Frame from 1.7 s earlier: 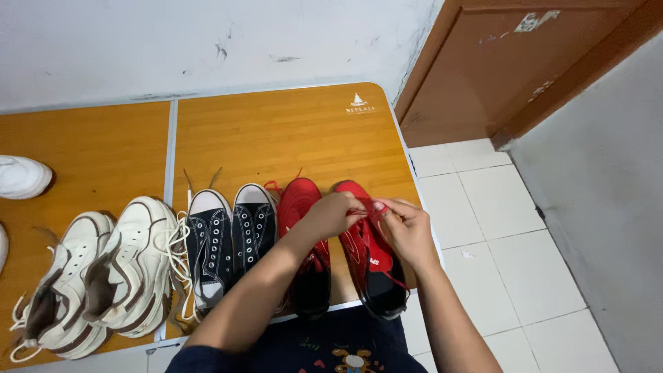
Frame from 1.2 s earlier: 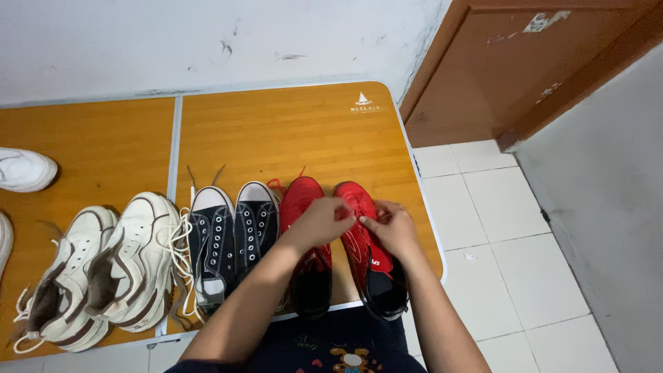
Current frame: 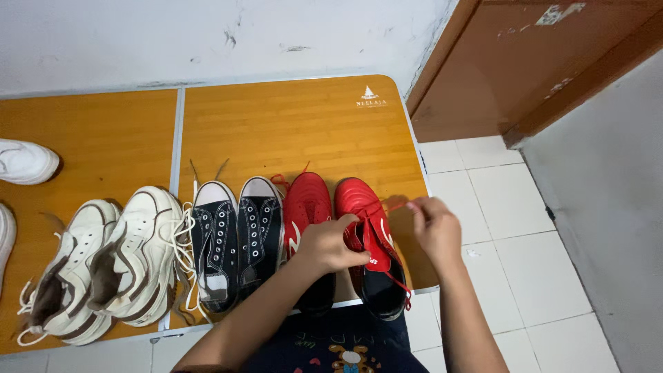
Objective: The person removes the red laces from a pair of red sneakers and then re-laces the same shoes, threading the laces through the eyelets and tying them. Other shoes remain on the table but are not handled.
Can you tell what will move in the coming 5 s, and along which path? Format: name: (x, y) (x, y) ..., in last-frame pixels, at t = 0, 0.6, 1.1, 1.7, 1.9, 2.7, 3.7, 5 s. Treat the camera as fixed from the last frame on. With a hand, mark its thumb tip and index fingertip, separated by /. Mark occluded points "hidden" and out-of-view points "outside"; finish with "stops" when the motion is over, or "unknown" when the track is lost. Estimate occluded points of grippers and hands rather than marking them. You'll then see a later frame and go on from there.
red shoelace: (381, 220) (377, 223) (377, 223) (377, 223) (377, 223) (368, 225) (365, 231) (370, 231)
left hand: (367, 259)/(356, 220) (370, 257)/(355, 222) (365, 255)/(351, 223) (368, 273)/(359, 238) (368, 262)/(361, 249) (304, 206)/(317, 205) (295, 186)/(302, 201) (366, 223)/(361, 218)
right hand: (408, 206)/(413, 204) (391, 266)/(389, 215) (369, 260)/(367, 244) (378, 263)/(379, 257) (379, 265)/(378, 254) (385, 229)/(383, 210) (395, 225)/(397, 215) (380, 226)/(376, 226)

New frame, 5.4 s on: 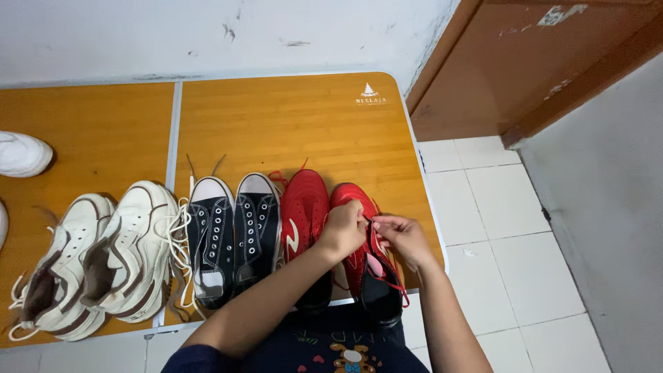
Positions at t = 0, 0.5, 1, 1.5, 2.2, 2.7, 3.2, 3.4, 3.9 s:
left hand: (364, 220)/(357, 214) (365, 226)/(362, 224) (363, 233)/(366, 225) (364, 221)/(360, 217) (367, 224)/(363, 220) (364, 224)/(359, 222) (358, 224)/(356, 218) (358, 226)/(353, 223) (365, 226)/(360, 227)
right hand: (377, 226)/(373, 221) (372, 230)/(368, 224) (372, 231)/(369, 225) (371, 234)/(373, 225) (381, 228)/(370, 224) (379, 228)/(372, 224) (364, 248)/(367, 237) (366, 250)/(366, 235) (373, 240)/(376, 223)

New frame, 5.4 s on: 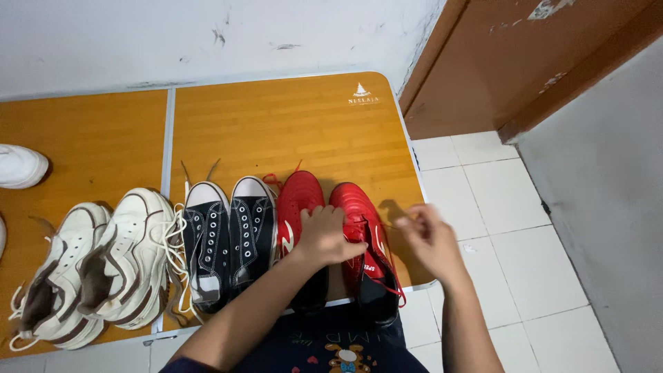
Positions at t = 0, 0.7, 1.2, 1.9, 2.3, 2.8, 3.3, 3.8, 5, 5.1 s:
red shoelace: (373, 226) (386, 229) (385, 225) (409, 227) (379, 225) (381, 222) (383, 224) stops
left hand: (362, 250)/(341, 220) (365, 249)/(354, 220) (359, 247)/(351, 210) (358, 249)/(349, 213) (358, 249)/(352, 210) (362, 248)/(350, 210) (352, 223)/(348, 215) (366, 279)/(368, 258) (366, 268)/(368, 255) (361, 268)/(365, 251)
right hand: (405, 222)/(410, 217) (406, 229)/(417, 219) (396, 230)/(395, 229) (436, 229)/(444, 223) (376, 227)/(377, 223) (388, 222)/(384, 228) (391, 224)/(385, 227) (384, 226)/(382, 223) (383, 232)/(380, 233) (387, 228)/(384, 230)

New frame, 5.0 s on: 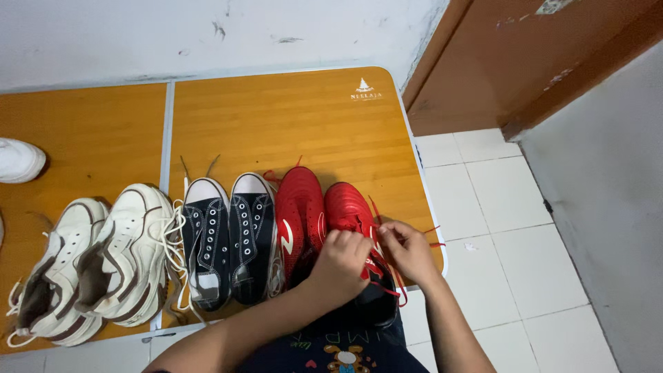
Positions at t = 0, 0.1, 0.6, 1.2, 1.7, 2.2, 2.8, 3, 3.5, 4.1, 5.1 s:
red shoelace: (380, 226) (382, 227) (394, 244) (406, 256) (410, 263) (410, 260) (407, 256) (415, 258) (406, 239) (407, 218) (393, 227)
left hand: (367, 269)/(369, 255) (362, 268)/(365, 251) (364, 270)/(363, 264) (364, 266)/(361, 261) (369, 261)/(373, 252) (365, 263)/(366, 259) (371, 276)/(362, 267) (368, 274)/(360, 267) (382, 253)/(403, 257) (311, 224)/(312, 240) (379, 226)/(374, 226)
right hand: (384, 232)/(381, 233) (388, 228)/(385, 229) (386, 299)/(391, 289) (433, 296)/(431, 297) (441, 298)/(448, 299) (434, 275)/(432, 277) (417, 305)/(423, 309) (468, 307)/(475, 310) (448, 234)/(422, 214) (464, 204)/(462, 195) (383, 237)/(379, 215)

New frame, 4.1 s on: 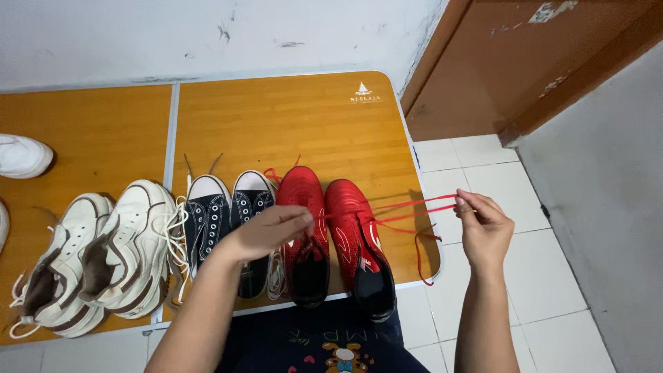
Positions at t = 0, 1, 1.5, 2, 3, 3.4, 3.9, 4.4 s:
red shoelace: (403, 214) (389, 222) (390, 231) (392, 225) (392, 225) (387, 221) (392, 222) (393, 220)
left hand: (309, 218)/(310, 234) (375, 220)/(371, 221) (367, 228)/(362, 232) (358, 273)/(357, 247) (349, 239)/(338, 239) stops
right hand: (458, 201)/(457, 192) (378, 231)/(375, 210) (383, 232)/(379, 225) (372, 273)/(372, 253) (377, 249)/(363, 243) (356, 230)/(355, 224) (361, 231)/(362, 226) (358, 231)/(359, 228)

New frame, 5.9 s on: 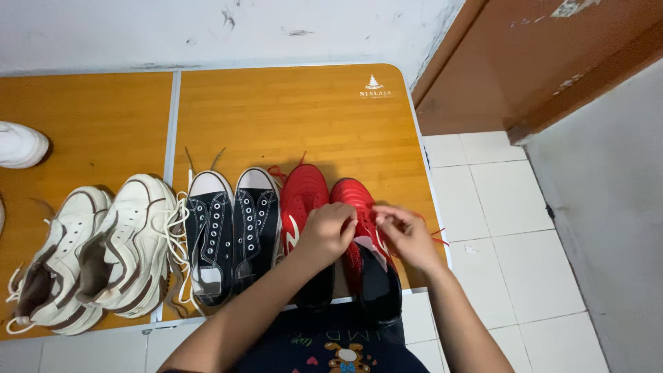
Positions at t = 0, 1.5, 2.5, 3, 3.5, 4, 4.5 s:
red shoelace: (376, 223) (406, 228) (406, 224) (408, 223) (413, 223) (391, 225) (411, 224)
left hand: (355, 224)/(353, 219) (340, 230)/(343, 222) (349, 229)/(346, 215) (350, 220)/(347, 219) (345, 216)/(344, 214) (350, 222)/(348, 219) (348, 223)/(352, 218)
right hand: (375, 222)/(371, 213) (359, 227)/(357, 225) (358, 223)/(357, 217) (358, 224)/(358, 217) (370, 234)/(374, 217) (383, 226)/(383, 218) (379, 243)/(385, 241)

